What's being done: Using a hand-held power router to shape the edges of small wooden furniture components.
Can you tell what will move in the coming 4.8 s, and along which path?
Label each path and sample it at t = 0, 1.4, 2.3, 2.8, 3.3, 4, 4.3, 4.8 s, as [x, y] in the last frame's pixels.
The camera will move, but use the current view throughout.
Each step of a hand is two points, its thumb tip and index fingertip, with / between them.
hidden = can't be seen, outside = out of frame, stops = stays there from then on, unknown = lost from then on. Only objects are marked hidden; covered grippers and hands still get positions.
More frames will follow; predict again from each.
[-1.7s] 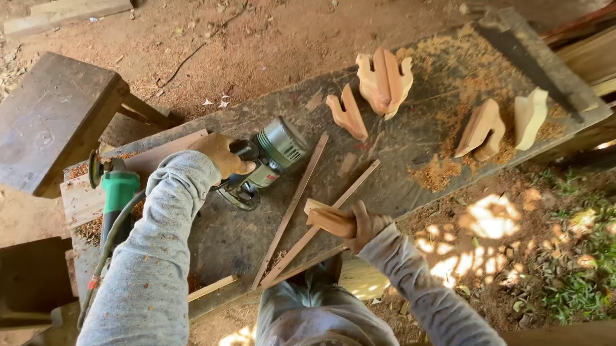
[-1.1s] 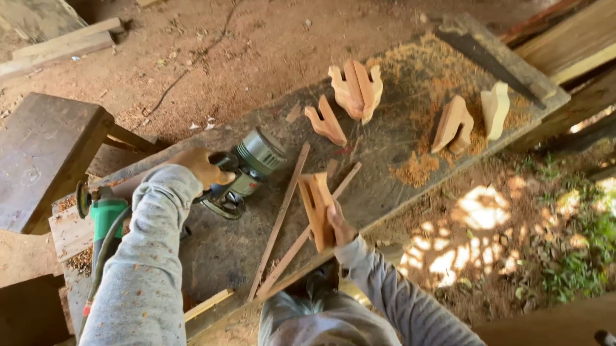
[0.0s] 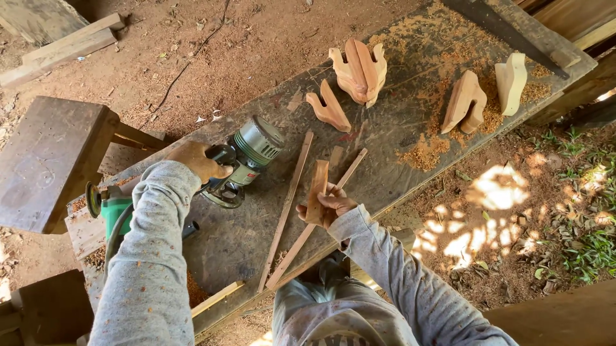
green and silver power router: [246, 158] [238, 141] [236, 139] [233, 146] [239, 138] [272, 160] [286, 171] [284, 173]
notched curved wooden piece: [317, 192] [330, 101] [340, 94] stops
notched curved wooden piece: [462, 100] [462, 100] [467, 106] [332, 169] [302, 207] [340, 205] [328, 216] [327, 213]
left hand: [226, 172]/[214, 164] [215, 156]/[206, 145] [207, 159]/[202, 141] [211, 163]/[200, 154] [235, 167]/[222, 150] [270, 199]/[263, 198] [295, 218]/[288, 214] [286, 230]/[283, 223]
right hand: [318, 194]/[325, 186] [334, 123]/[355, 112] [447, 122]/[491, 120] [351, 174]/[338, 150] [307, 232]/[291, 199] [334, 206]/[356, 172] [326, 202]/[325, 176] [320, 196]/[322, 181]

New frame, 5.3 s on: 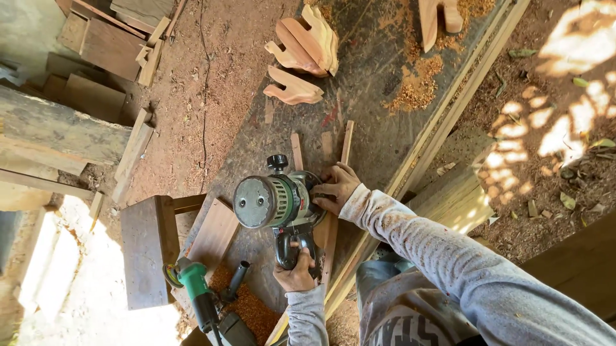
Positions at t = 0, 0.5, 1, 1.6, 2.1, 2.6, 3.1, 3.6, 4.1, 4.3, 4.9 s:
green and silver power router: [277, 202] [273, 202] [272, 199] [268, 201] [271, 203] [268, 210] [269, 220] [273, 235] [275, 243] [273, 247] [275, 255]
notched curved wooden piece: [322, 227] [320, 228] [323, 229] [324, 230] [324, 233] [319, 229] [320, 188] [305, 188] [304, 190] [303, 190] [304, 195]
left hand: [303, 252]/[296, 246] [298, 253]/[292, 245] [297, 252]/[290, 244] [296, 251]/[288, 242] [298, 256]/[290, 248] [297, 264]/[288, 255] [303, 270]/[293, 263] [307, 284]/[297, 276] [311, 293]/[300, 284] [310, 295]/[302, 286] [315, 301]/[305, 294]
right hand: [317, 201]/[313, 192] [317, 199]/[313, 190] [319, 196]/[315, 188] [316, 195]/[313, 186] [318, 199]/[314, 190] [317, 208]/[311, 200] [316, 212]/[311, 205] [305, 208]/[307, 181] [308, 215]/[306, 177] [307, 218]/[305, 176] [309, 225]/[304, 177]

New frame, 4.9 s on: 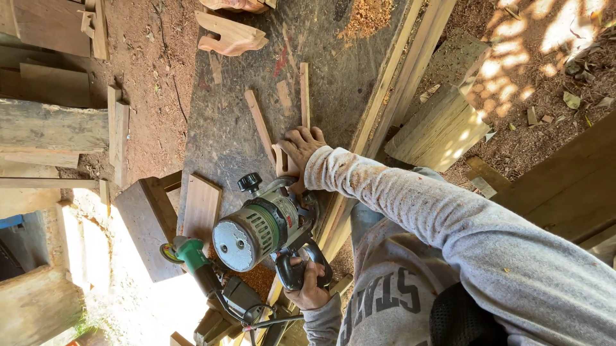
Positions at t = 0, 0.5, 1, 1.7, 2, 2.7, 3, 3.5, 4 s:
green and silver power router: [263, 229] [263, 231] [263, 233] [263, 229] [248, 223] [246, 215] [251, 224] [253, 229] [252, 230]
notched curved wooden piece: [285, 161] [284, 163] [283, 163] [285, 166] [301, 172] [254, 156] [267, 140] [290, 159] [301, 148]
left hand: [309, 267]/[299, 261] [310, 268]/[299, 263] [310, 269]/[299, 264] [301, 277]/[287, 268] [275, 279]/[262, 268] [265, 271]/[255, 260] [274, 274]/[267, 264] [276, 278]/[271, 269] [279, 276]/[272, 267]
right hand: [294, 192]/[282, 142] [296, 193]/[278, 142] [294, 193]/[277, 143] [297, 199]/[277, 143] [323, 161]/[296, 143] [271, 130]/[258, 129] [286, 155]/[284, 162] [306, 173]/[276, 143] [318, 156]/[287, 132]

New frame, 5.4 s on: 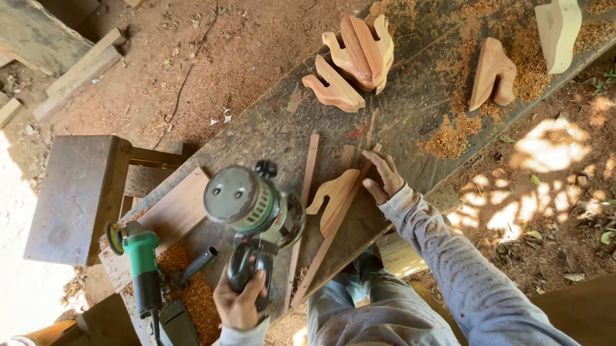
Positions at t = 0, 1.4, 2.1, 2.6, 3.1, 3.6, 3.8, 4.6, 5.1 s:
green and silver power router: [253, 209] [310, 157] [311, 148] [312, 143] [313, 143] [317, 144] [316, 145] [313, 146] [303, 154]
notched curved wooden piece: [334, 199] [347, 178] [331, 205] [339, 205] [338, 206] [341, 209] [341, 208] [337, 209] [334, 209]
left hand: [261, 277]/[250, 256] [305, 216]/[303, 207] [303, 208]/[302, 198] [300, 203]/[300, 192] [301, 203]/[300, 191] [304, 203]/[305, 190] [304, 203]/[303, 192] [303, 208]/[303, 195] [298, 215]/[297, 203]
right hand: [363, 180]/[366, 152] [351, 182]/[349, 168] [353, 178]/[351, 165] [363, 177]/[361, 165] [363, 177]/[361, 164] [368, 178]/[366, 166] [368, 177]/[366, 165] [361, 176]/[360, 165] [356, 184]/[352, 168]

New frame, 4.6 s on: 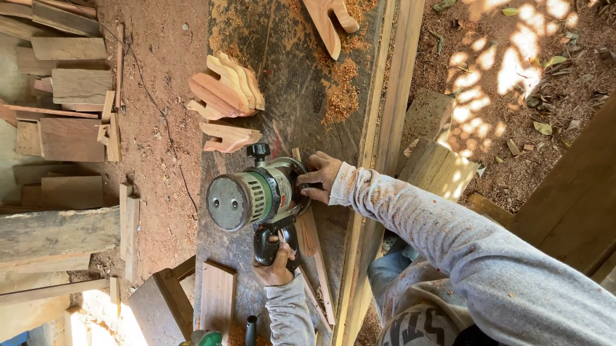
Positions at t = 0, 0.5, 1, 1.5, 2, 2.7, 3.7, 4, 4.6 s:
green and silver power router: [254, 198] [254, 208] [254, 214] [249, 219] [247, 230] [251, 246] [252, 253] [254, 250] [235, 280]
notched curved wooden piece: [306, 231] [305, 232] [304, 230] [304, 229] [305, 229] [295, 200] [292, 196] [292, 197] [304, 222]
left hand: [283, 248]/[275, 239] [286, 254]/[277, 247] [279, 262]/[274, 254] [285, 263]/[278, 255] [292, 270]/[283, 264] [299, 282]/[287, 276] [308, 282]/[293, 280] [305, 283]/[288, 281] [251, 329]/[242, 317]
right hand: [305, 190]/[299, 182] [308, 198]/[295, 188] [305, 207]/[293, 196] [298, 208]/[288, 196] [297, 211]/[285, 203] [302, 220]/[287, 213] [295, 223]/[285, 215] [297, 222]/[285, 214] [311, 234]/[288, 198]

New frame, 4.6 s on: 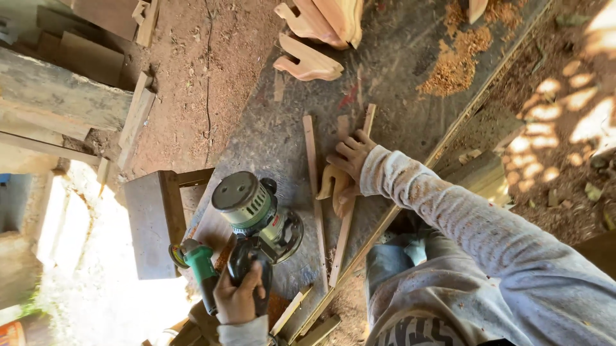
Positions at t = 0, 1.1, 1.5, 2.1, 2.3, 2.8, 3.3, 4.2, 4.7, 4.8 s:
green and silver power router: [253, 216] [269, 181] [266, 183] [266, 179] [263, 177] [264, 175] [267, 174] [262, 169] stops
notched curved wooden piece: [337, 185] [300, 179] [298, 183] [311, 188] [318, 181] [325, 177] [294, 87] [290, 43] stops
notched curved wooden piece: [477, 9] [477, 9] [477, 9] [477, 9] [477, 9] [477, 9] [477, 9] outside [436, 17] [402, 61]
left hand: [258, 268]/[248, 253] [256, 196]/[244, 187] [255, 200]/[240, 186] [247, 195]/[242, 189] [246, 196]/[239, 188] [244, 193]/[234, 179] [255, 198]/[246, 184] [250, 198]/[245, 187] stops
right hand: [340, 200]/[330, 156] [325, 192]/[316, 166] [320, 200]/[318, 168] [315, 171]/[321, 167] [319, 162]/[327, 160] [329, 164]/[337, 160] [316, 105]/[307, 66] outside outside [417, 17]/[442, 2]

